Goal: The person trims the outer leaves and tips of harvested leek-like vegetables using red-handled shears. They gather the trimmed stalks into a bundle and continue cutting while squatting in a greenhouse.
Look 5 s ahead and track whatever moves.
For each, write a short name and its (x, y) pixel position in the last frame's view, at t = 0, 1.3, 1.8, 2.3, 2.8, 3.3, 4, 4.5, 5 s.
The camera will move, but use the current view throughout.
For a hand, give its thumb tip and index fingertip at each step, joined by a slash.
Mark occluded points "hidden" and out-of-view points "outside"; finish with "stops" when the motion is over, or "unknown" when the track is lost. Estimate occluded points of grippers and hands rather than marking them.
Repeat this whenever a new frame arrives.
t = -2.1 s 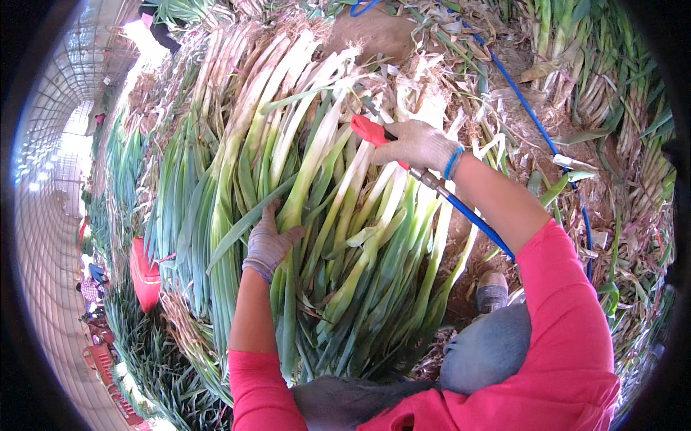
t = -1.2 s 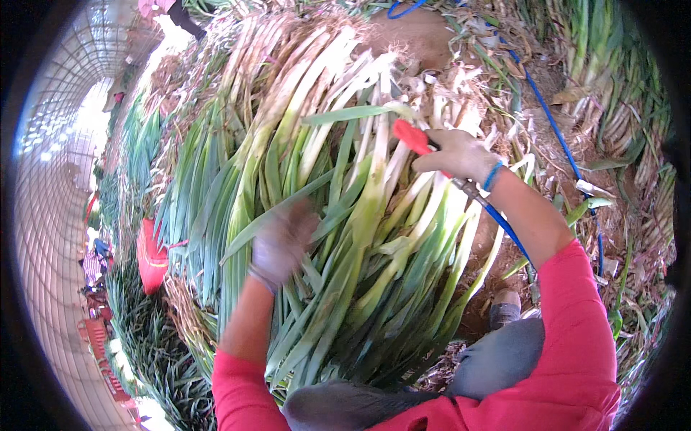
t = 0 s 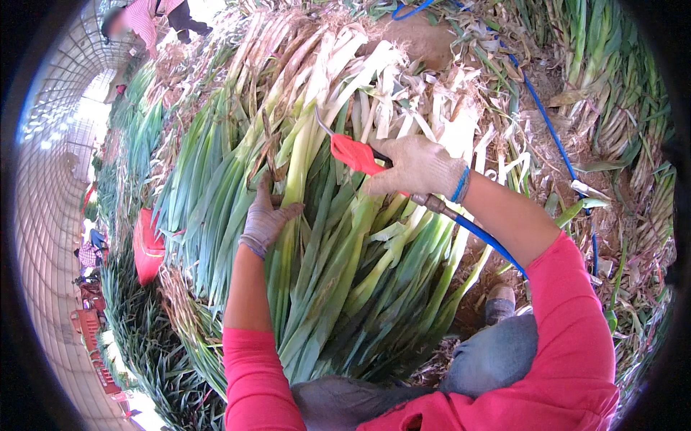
red air gun with blue hose: (358, 155) (359, 104) (365, 106) (368, 268) (361, 265) (360, 212) (373, 106) (391, 100) (396, 155)
leek with white stalk: (294, 189) (306, 205) (310, 210) (290, 216) (284, 212) (289, 226) (330, 211) (338, 209) (364, 258)
left hand: (299, 209)/(267, 174) (309, 232)/(287, 200) (311, 243)/(294, 213) (292, 234)/(287, 220) (280, 228)/(269, 203) (262, 214)/(248, 202) (338, 233)/(319, 216) (346, 238)/(329, 218) (244, 149)/(234, 143)
right hand: (370, 189)/(381, 157) (367, 128)/(378, 95) (376, 136)/(385, 108) (393, 294)/(387, 248) (387, 293)/(376, 242) (381, 247)/(382, 203) (380, 136)/(390, 101) (396, 132)/(409, 98) (401, 183)/(412, 149)

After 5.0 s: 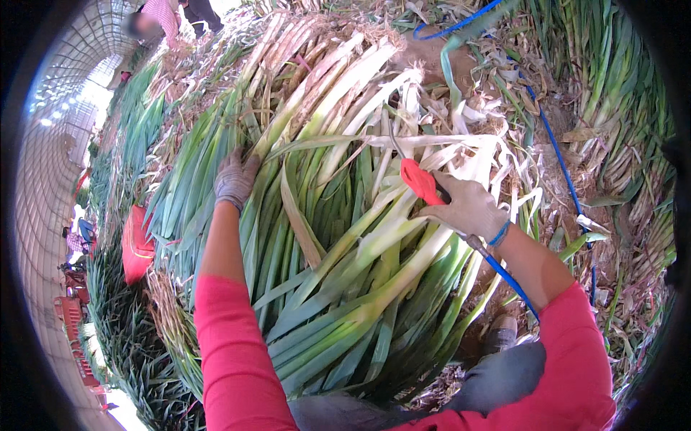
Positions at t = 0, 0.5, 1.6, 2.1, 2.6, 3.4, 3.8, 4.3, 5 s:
red air gun with blue hose: (422, 183) (424, 189) (452, 196) (463, 155) (451, 202) (409, 228) (393, 184) (397, 201) (396, 108)
leek with white stalk: (259, 151) (271, 173) (398, 248) (415, 244) (405, 257) (394, 255) stops
leek with white stalk: hidden hidden (347, 198) (347, 198) (347, 198) (347, 198) (326, 189) (329, 198) (336, 206)
left hand: (258, 158)/(247, 150) (272, 186)/(262, 172) (349, 247)/(329, 216) (350, 256)/(336, 225) (347, 264)/(333, 232) (327, 244)/(319, 229) (316, 200)/(298, 180) (323, 212)/(301, 193) (325, 222)/(306, 206)
right hand: (426, 213)/(437, 178) (427, 219)/(435, 182) (457, 235)/(462, 209) (461, 180)/(464, 172) (457, 240)/(459, 205) (436, 252)/(435, 210) (405, 225)/(407, 188) (412, 244)/(419, 210) (401, 146)/(415, 129)

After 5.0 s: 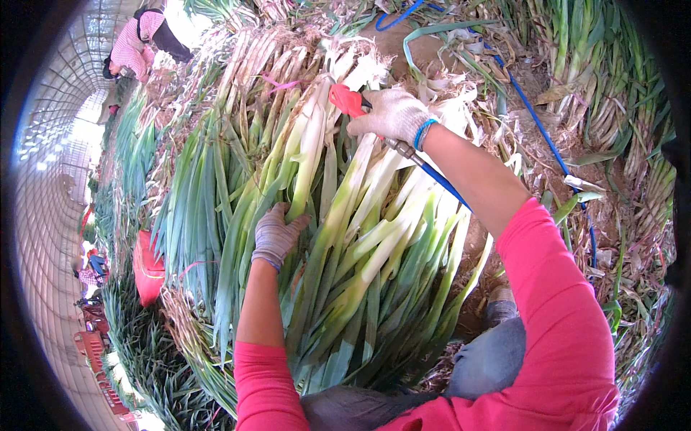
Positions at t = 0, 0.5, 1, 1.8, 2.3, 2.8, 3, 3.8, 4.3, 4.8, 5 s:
red air gun with blue hose: (349, 101) (367, 142) (385, 186) (348, 175) (334, 228) (351, 247) (370, 215) (396, 126) (392, 157) (423, 139) (397, 152)
leek with white stalk: (300, 199) (301, 204) (356, 248) (336, 251) stops
leek with white stalk: hidden hidden (284, 154) (284, 175) (290, 187) (298, 197) (301, 196) (310, 203) (279, 205) (306, 175) (300, 197)
left hand: (304, 219)/(286, 207) (310, 226)/(292, 212) (322, 260)/(325, 241) (283, 198)/(265, 187) (295, 206)/(275, 194) (307, 208)/(285, 200) (309, 212)/(286, 204) (317, 219)/(293, 216) (277, 184)/(266, 189) (323, 187)/(309, 180) (320, 194)/(304, 188)
right hand: (357, 136)/(372, 118) (386, 167)/(394, 132) (397, 220)/(403, 184) (360, 208)/(369, 181) (350, 260)/(366, 232) (373, 275)/(380, 243) (386, 248)/(394, 219) (399, 154)/(412, 142) (393, 180)/(399, 160) (430, 158)/(429, 137) (399, 177)/(403, 157)

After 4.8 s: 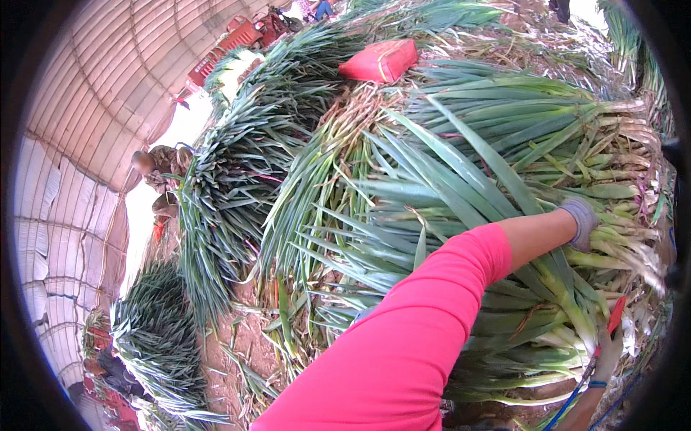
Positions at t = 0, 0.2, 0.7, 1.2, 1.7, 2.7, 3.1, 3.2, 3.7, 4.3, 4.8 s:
red air gun with blue hose: (615, 316) (615, 303) (588, 339) (572, 324) (583, 304) (633, 311) (585, 312) (569, 304) (625, 313) (575, 307) (565, 296)
leek with white stalk: (599, 237) (586, 240) (600, 250) (602, 247) (607, 251) (607, 251) (607, 251) (607, 251) (607, 251) hidden hidden
thin leek: hidden hidden hidden hidden (580, 189) (580, 193) (582, 188) (581, 182) (581, 177) (449, 3) (249, 77)
left hand: (581, 247)/(579, 229) (577, 247)/(573, 227) (563, 238)/(571, 216) (566, 221)/(568, 203) (566, 201)/(566, 184) (563, 202)/(564, 188) (569, 198)/(568, 181) (570, 192)/(570, 176) (569, 185)/(567, 170) (460, 12)/outside (240, 85)/(235, 74)
right hand: (605, 328)/(615, 319) (602, 315)/(608, 307) (568, 362)/(589, 345) (556, 354)/(565, 345) (568, 330)/(576, 324) (618, 319)/(617, 324) (573, 337)/(580, 327) (556, 338)/(561, 327) (614, 322)/(614, 324) (560, 339)/(572, 321) (547, 327)/(568, 290)

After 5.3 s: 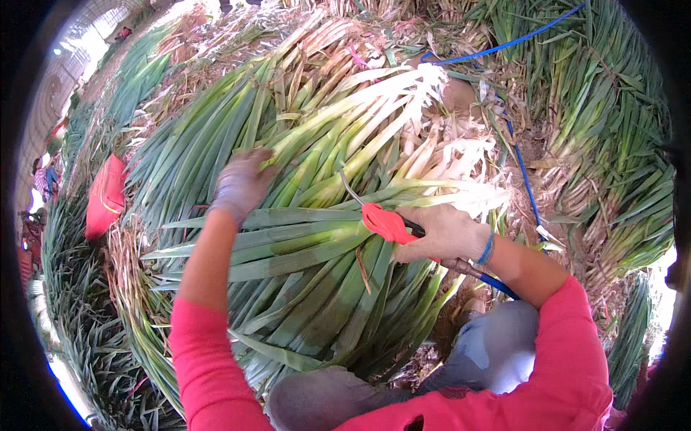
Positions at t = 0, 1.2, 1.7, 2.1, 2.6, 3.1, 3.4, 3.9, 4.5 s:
red air gun with blue hose: (389, 224) (380, 204) (392, 182) (401, 180) (405, 181) (386, 203) (374, 203) (422, 128) (363, 168)
leek with white stalk: (283, 151) (315, 207) (333, 153) (327, 179) (327, 179) (327, 179) (327, 179) (334, 163) (329, 171)
thin leek: hidden hidden hidden (315, 143) (97, 217) (78, 302) hidden hidden hidden
left hand: (268, 170)/(261, 149) (335, 244)/(328, 229) (334, 162)/(316, 149) (322, 153)/(309, 138) (84, 238)/(93, 221) (63, 274)/(54, 262) (264, 202)/(265, 191) (325, 184)/(311, 168) (318, 180)/(314, 178)
right hand: (401, 257)/(403, 222) (399, 231)/(397, 205) (400, 210)/(404, 185) (408, 207)/(411, 194) (409, 206)/(413, 192) (397, 233)/(391, 207) (385, 233)/(386, 213) (417, 142)/(427, 152) (372, 195)/(375, 180)

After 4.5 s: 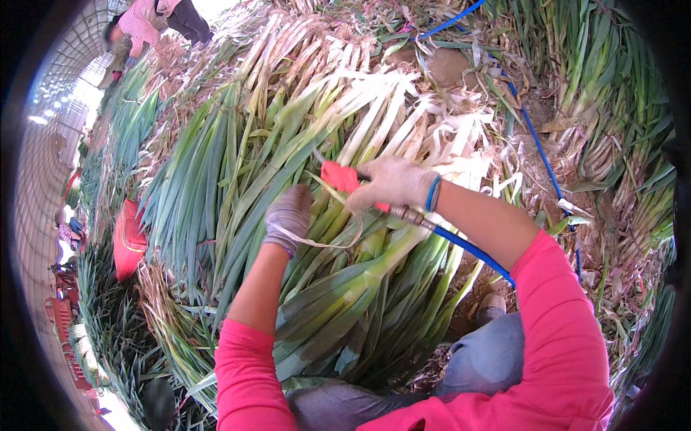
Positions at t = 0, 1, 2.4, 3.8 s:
red air gun with blue hose: (342, 178) (359, 206) (384, 124) (380, 171)
leek with white stalk: hidden (301, 182) (293, 206) (309, 213)
left hand: (308, 195)/(304, 193) (310, 195)/(287, 179) (296, 222)/(282, 205) (307, 225)/(297, 218)
right hand: (353, 208)/(362, 186) (374, 237)/(378, 213) (387, 146)/(401, 140) (390, 198)/(399, 161)

